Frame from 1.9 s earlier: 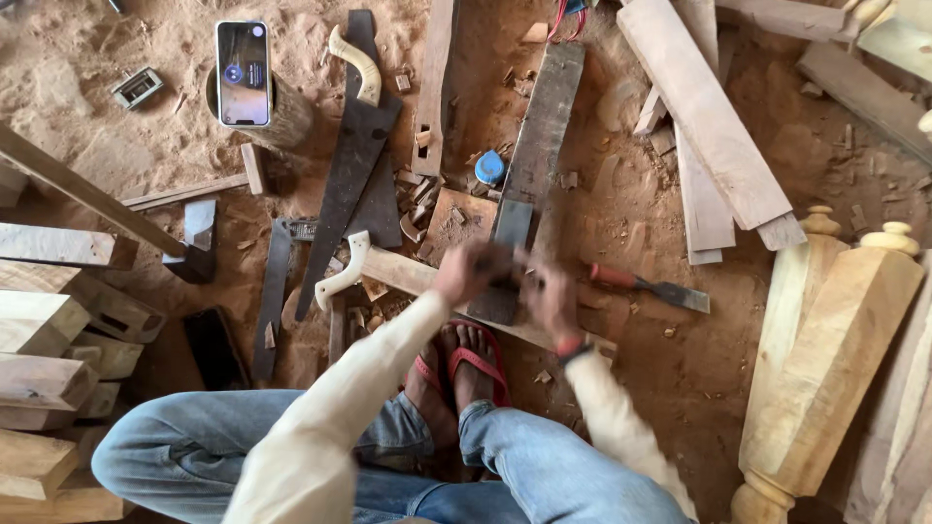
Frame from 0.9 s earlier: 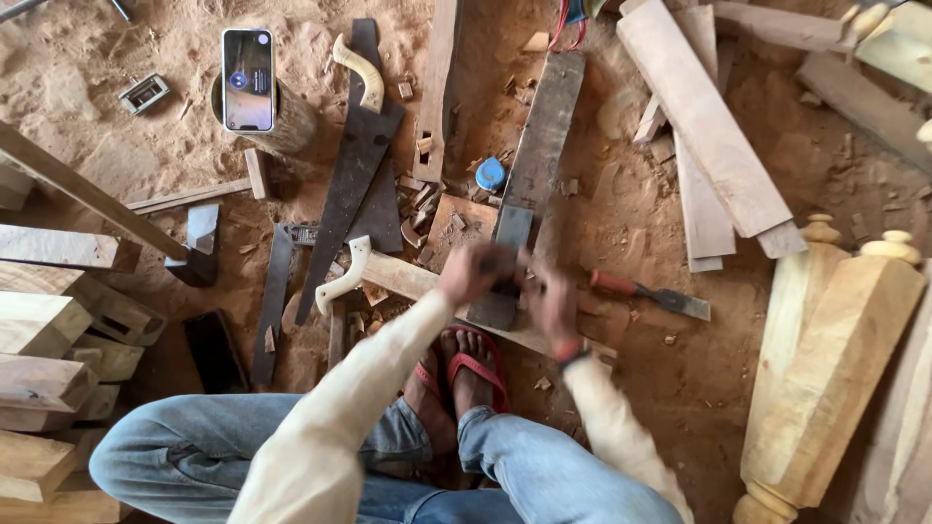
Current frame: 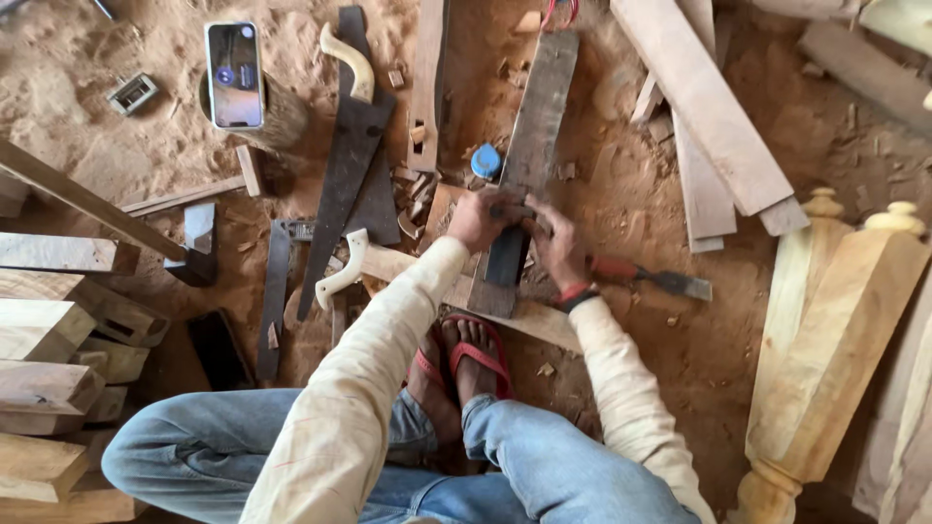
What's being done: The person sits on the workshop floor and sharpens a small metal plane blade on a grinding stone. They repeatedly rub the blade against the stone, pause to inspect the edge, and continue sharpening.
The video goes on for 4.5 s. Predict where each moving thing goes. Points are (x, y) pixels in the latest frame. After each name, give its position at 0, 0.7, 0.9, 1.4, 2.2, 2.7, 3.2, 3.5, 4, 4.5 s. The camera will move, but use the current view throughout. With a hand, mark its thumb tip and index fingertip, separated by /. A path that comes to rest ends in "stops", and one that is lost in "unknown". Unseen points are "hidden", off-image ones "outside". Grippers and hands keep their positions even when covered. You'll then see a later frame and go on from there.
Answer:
small metal plane blade: (510, 210) (499, 279) (509, 228) (506, 234) (500, 278) (504, 268) (502, 258) (506, 218) stops
left hand: (518, 214)/(520, 195) (501, 276)/(505, 255) (508, 234)/(511, 217) (507, 239)/(507, 221) (502, 273)/(504, 256) (505, 264)/(504, 248) (505, 258)/(505, 243) (509, 223)/(507, 203) (513, 221)/(512, 209) (508, 228)/(509, 217)
right hand: (527, 223)/(530, 202) (523, 283)/(516, 258) (527, 240)/(527, 219) (528, 250)/(526, 227) (519, 278)/(516, 256) (520, 272)/(518, 249) (521, 271)/(519, 246) (522, 231)/(524, 211) (525, 233)/(528, 212) (521, 239)/(523, 219)

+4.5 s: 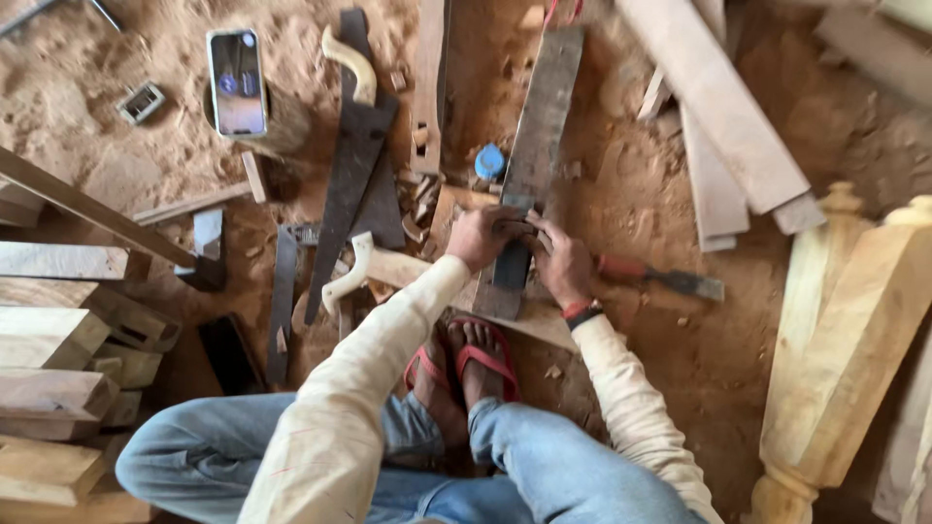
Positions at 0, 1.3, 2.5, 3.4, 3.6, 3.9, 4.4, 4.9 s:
small metal plane blade: (514, 226) (504, 269) (508, 264) (507, 272) (517, 212) (504, 274) stops
left hand: (515, 230)/(515, 218) (505, 269)/(506, 252) (503, 258)/(511, 248) (510, 267)/(516, 258) (514, 217)/(515, 203) (505, 264)/(506, 253) stops
right hand: (528, 241)/(530, 220) (521, 281)/(520, 253) (536, 275)/(523, 249) (527, 279)/(525, 254) (530, 228)/(532, 203) (529, 281)/(524, 253) (532, 279)/(526, 252) (521, 280)/(522, 255)

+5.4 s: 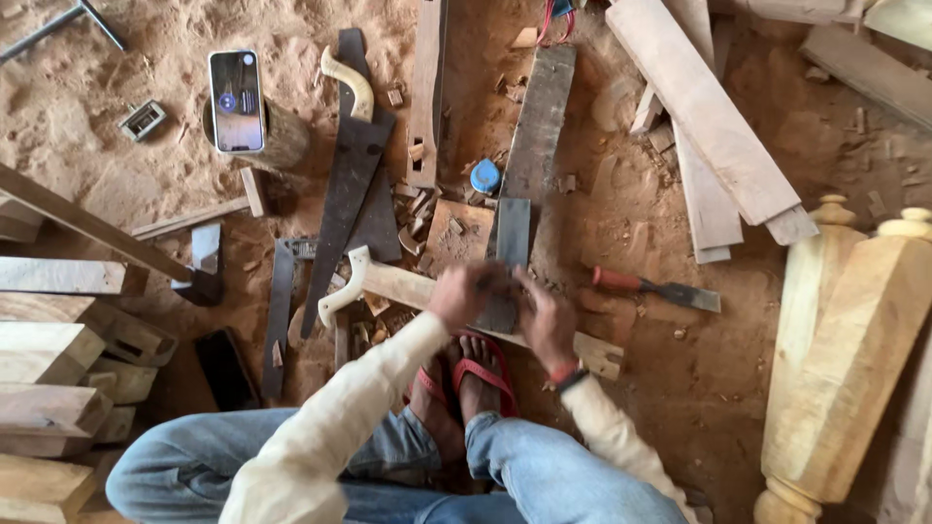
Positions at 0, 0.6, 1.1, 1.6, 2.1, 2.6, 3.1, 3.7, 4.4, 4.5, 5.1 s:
small metal plane blade: (501, 282) (510, 218) (516, 225) (510, 267) (513, 267) (509, 265) (508, 268) (514, 234) (516, 220) (513, 263) (509, 274)
left hand: (502, 279)/(504, 267) (511, 221)/(515, 206) (512, 232)/(514, 223) (502, 274)/(518, 254) (494, 279)/(514, 250) (487, 281)/(506, 251) (499, 276)/(512, 251) (505, 246)/(516, 226) (508, 230)/(518, 212) (496, 271)/(513, 248) (494, 286)/(513, 262)
right hand: (521, 290)/(518, 262) (519, 233)/(524, 205) (537, 249)/(539, 222) (539, 270)/(525, 258) (540, 266)/(527, 252) (537, 266)/(526, 253) (536, 270)/(522, 255) (541, 244)/(530, 231) (539, 222)/(527, 210) (536, 258)/(518, 248) (534, 277)/(522, 264)

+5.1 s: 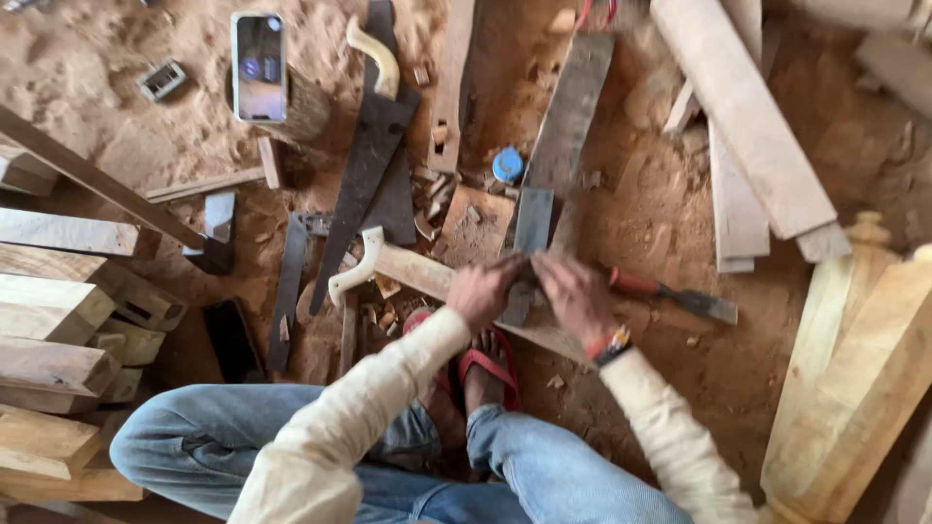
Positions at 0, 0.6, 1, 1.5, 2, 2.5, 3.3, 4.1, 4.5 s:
small metal plane blade: (523, 265) (527, 253) (523, 263) (522, 265) (525, 266) (523, 265) (537, 198) (527, 270) (529, 256)
left hand: (507, 276)/(528, 253) (510, 252)/(531, 235) (508, 274)/(528, 253) (503, 279)/(526, 257) (509, 274)/(530, 259) (514, 272)/(530, 250) (528, 211)/(544, 191) (516, 281)/(530, 261) (519, 262)/(535, 238)
right hand: (548, 270)/(537, 256) (556, 254)/(545, 238) (554, 274)/(540, 257) (547, 272)/(537, 259) (548, 274)/(536, 257) (543, 270)/(536, 256) (563, 210)/(551, 196) (549, 276)/(537, 264) (553, 250)/(541, 240)

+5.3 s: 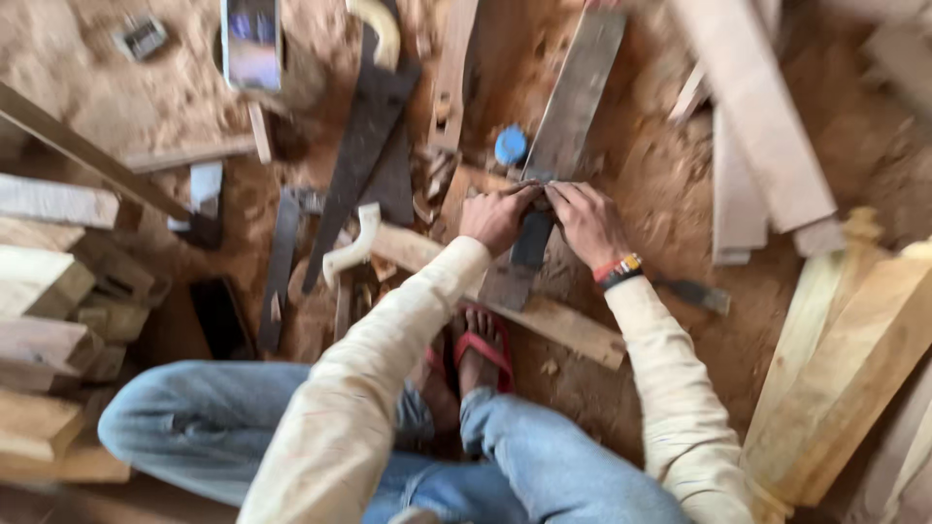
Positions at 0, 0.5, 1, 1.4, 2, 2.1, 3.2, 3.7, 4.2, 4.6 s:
small metal plane blade: (534, 191) (538, 190) (535, 197) (521, 248) (536, 219) (548, 181) (541, 193) (539, 187) (548, 186) (550, 182)
left hand: (524, 209)/(537, 188) (523, 211)/(542, 187) (519, 216)/(539, 193) (503, 265)/(527, 236) (525, 230)/(541, 208) (533, 190)/(549, 177) (531, 209)/(548, 182) (533, 204)/(543, 184) (535, 195)/(553, 176) (537, 196)/(552, 180)
right hand: (563, 209)/(554, 189) (563, 204)/(554, 189) (567, 212)/(554, 195) (552, 259)/(538, 243) (566, 224)/(551, 209) (570, 187)/(556, 174) (567, 203)/(553, 188) (562, 195)/(551, 180) (572, 191)/(558, 179) (578, 190)/(561, 176)

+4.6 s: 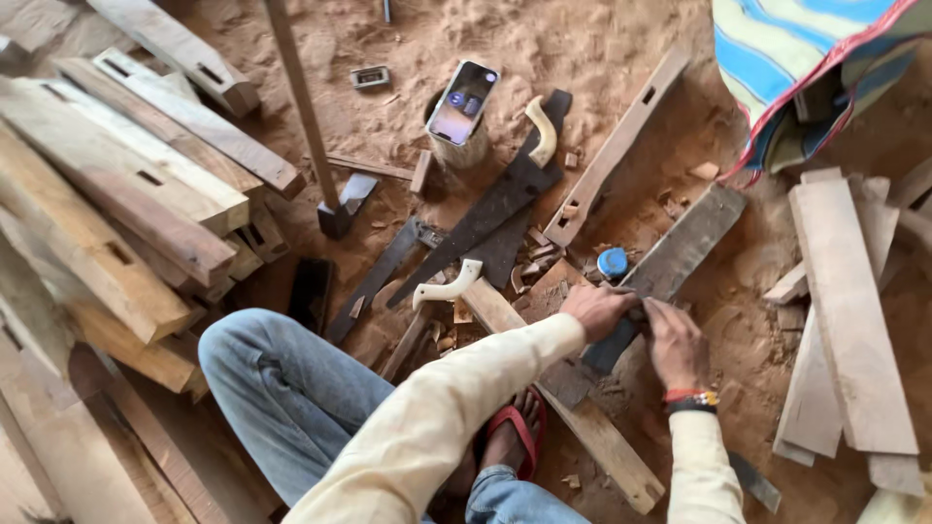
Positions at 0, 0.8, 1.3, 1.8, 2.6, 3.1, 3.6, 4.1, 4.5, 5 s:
small metal plane blade: (635, 303) (602, 347) (602, 349) (600, 348) (630, 305) (630, 302) (628, 298) (632, 298) (629, 306) (624, 309)
left hand: (619, 310)/(637, 302) (594, 359)/(609, 339) (593, 365)/(609, 340) (587, 359)/(606, 341) (612, 316)/(633, 302) (613, 311)/(632, 299) (614, 311)/(630, 296) (614, 308)/(633, 296) (607, 319)/(628, 307) (609, 321)/(627, 305)
right hand: (659, 321)/(647, 302) (632, 360)/(620, 341) (631, 362)/(621, 344) (633, 364)/(616, 342) (647, 326)/(639, 305) (653, 316)/(646, 302) (649, 316)/(643, 299) (651, 316)/(645, 299) (646, 328)/(642, 309) (643, 332)/(640, 313)

